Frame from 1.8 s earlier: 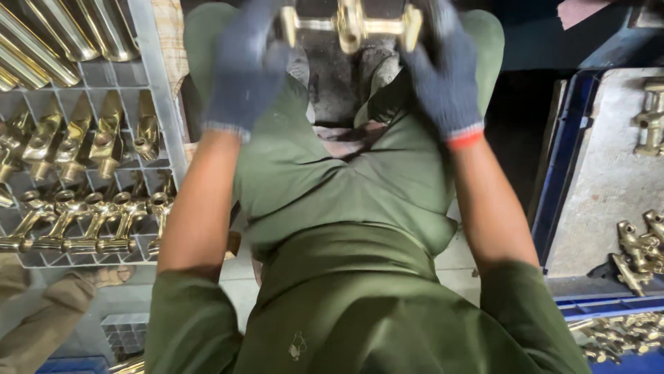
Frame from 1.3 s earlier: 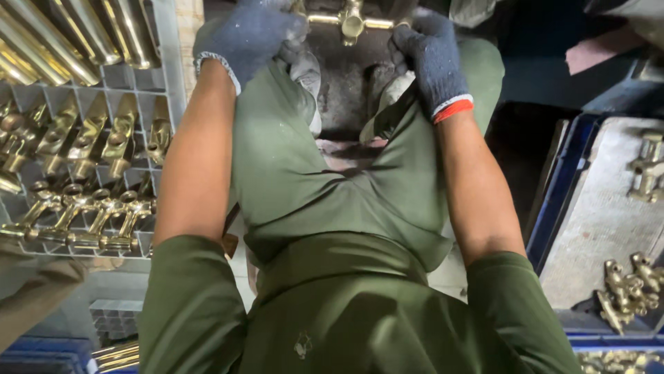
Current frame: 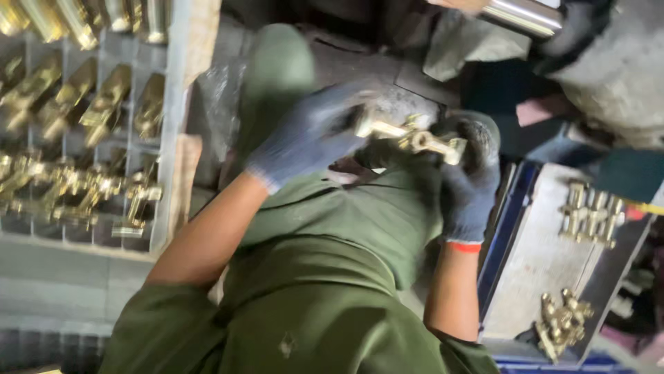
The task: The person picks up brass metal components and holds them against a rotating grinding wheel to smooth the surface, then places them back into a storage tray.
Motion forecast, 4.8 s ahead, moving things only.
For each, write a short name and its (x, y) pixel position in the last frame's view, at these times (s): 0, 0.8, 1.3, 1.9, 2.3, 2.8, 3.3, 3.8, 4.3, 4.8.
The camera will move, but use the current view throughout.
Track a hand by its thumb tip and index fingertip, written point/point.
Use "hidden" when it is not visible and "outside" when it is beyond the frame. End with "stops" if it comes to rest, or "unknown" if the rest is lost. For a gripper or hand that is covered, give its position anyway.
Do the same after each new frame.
brass faucet body: (413, 136) (364, 72) (399, 107) (432, 104) (414, 123) (419, 145) (388, 63) (388, 95) (440, 77) (422, 123)
left hand: (360, 135)/(367, 97) (323, 79)/(319, 46) (349, 110)/(353, 73) (404, 89)/(389, 100) (427, 145)/(411, 114) (367, 156)/(361, 120) (352, 66)/(351, 26) (354, 97)/(350, 79) (408, 73)/(398, 56) (376, 137)/(386, 91)
right hand: (444, 163)/(467, 125) (402, 86)/(406, 67) (428, 126)/(435, 99) (454, 117)/(446, 122) (389, 127)/(430, 97) (410, 170)/(432, 120) (423, 81)/(433, 53) (422, 114)/(420, 107) (465, 96)/(460, 89) (461, 144)/(471, 111)

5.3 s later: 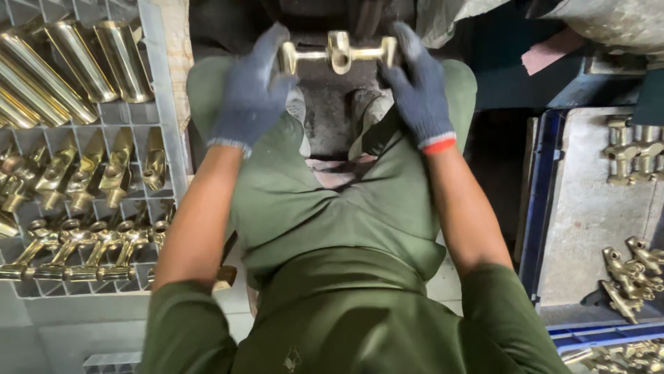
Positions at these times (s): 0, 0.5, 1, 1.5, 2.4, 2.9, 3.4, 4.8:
brass faucet body: (338, 52) (328, 56) (410, 47) (395, 65) (371, 91) (367, 102) (383, 146) (373, 101)
left hand: (293, 74)/(283, 25) (283, 52)/(289, 66) (370, 55)/(363, 30) (368, 46)/(363, 59) (358, 49)/(361, 51) (388, 107)/(360, 77) (377, 145)/(395, 89) (385, 110)/(361, 79)
right hand: (391, 67)/(398, 23) (373, 54)/(370, 66) (445, 65)/(448, 38) (411, 84)/(450, 32) (368, 72)/(361, 76) (352, 126)/(372, 87) (363, 182)/(362, 125) (387, 108)/(362, 103)

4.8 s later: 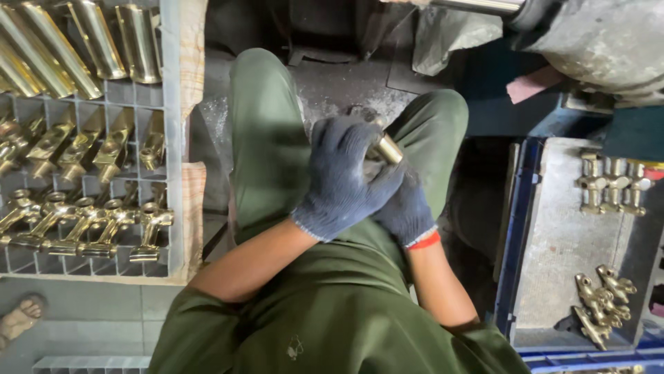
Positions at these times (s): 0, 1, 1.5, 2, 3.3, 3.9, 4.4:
brass faucet body: (383, 148) (389, 88) (380, 99) (395, 251) (390, 113) (382, 155) (346, 164)
left hand: (396, 161)/(379, 133) (376, 80)/(380, 69) (364, 63)/(367, 65) (402, 288)/(429, 244) (376, 80)/(382, 77) (364, 157)/(366, 143) (338, 184)/(311, 165)
right hand: (393, 152)/(368, 143) (376, 113)/(386, 85) (375, 100)/(371, 91) (393, 250)/(395, 184) (389, 117)/(380, 111) (365, 187)/(374, 135) (353, 175)/(361, 134)

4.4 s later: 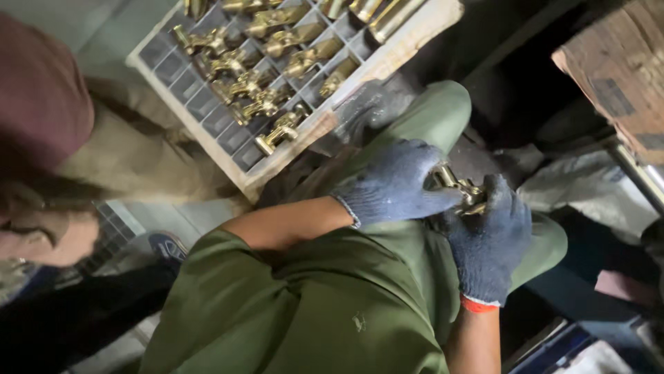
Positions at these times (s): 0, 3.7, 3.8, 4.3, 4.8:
left hand: (458, 201)/(437, 174) (161, 34)/(153, 38) (164, 37)/(154, 42) (158, 42)/(147, 41) (146, 24)/(146, 26)
right hand: (451, 204)/(490, 176) (454, 185)/(457, 185) (453, 184)/(457, 184) (453, 182)/(457, 183) (459, 183)/(462, 182)

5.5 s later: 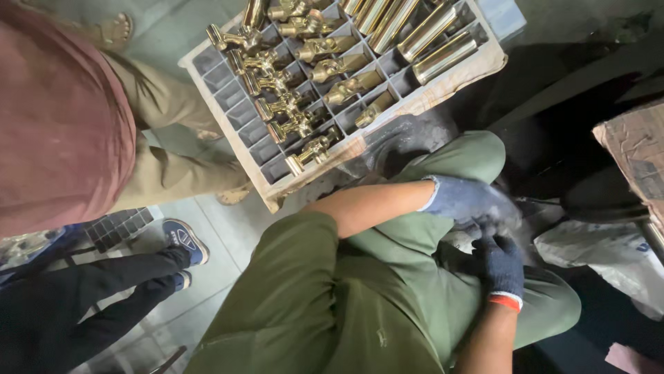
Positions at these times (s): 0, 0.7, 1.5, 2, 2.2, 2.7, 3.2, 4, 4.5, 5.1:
brass faucet body: (234, 39) (234, 39) (234, 39) (262, 28) stops
brass faucet body: (269, 82) (269, 82) (269, 82) (269, 82) (269, 82) (269, 82) (269, 82) (269, 82) (269, 82) (298, 71)
left hand: (518, 223)/(518, 232) (529, 196)/(528, 218) (510, 217)/(507, 232) (240, 49)/(240, 10) (247, 54)/(250, 11) (256, 60)/(257, 24) (258, 51)/(253, 25) (251, 47)/(251, 31) (257, 80)/(269, 48) (271, 80)/(275, 52)
right hand: (476, 245)/(479, 238) (471, 237)/(469, 241) (473, 231)/(467, 234) stops

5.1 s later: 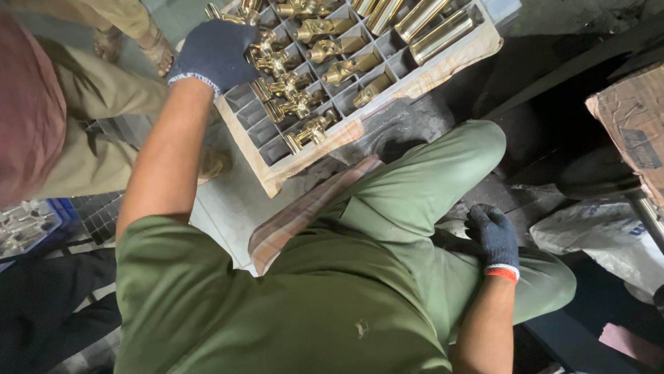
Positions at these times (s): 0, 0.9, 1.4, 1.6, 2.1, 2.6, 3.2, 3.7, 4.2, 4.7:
brass faucet body: (275, 60) (272, 50) (361, 113) (429, 167) (461, 207) (497, 221) (492, 231) (474, 218) (455, 218) (431, 207)
left hand: (253, 73)/(254, 44) (267, 57)/(255, 19) (332, 114)/(359, 48) (401, 164)/(445, 85) (420, 174)/(457, 110) (485, 215)/(504, 144) (424, 222)/(441, 171) (445, 241)/(466, 189) (434, 250)/(475, 203) (424, 225)/(450, 184)
right hand: (475, 211)/(472, 211) (475, 211)/(471, 210) (476, 211)/(488, 197) (432, 246)/(454, 197) (462, 269)/(466, 233) (492, 268)/(488, 229) (516, 278)/(542, 254) (436, 248)/(503, 193) (454, 243)/(506, 194) (498, 218)/(498, 217)

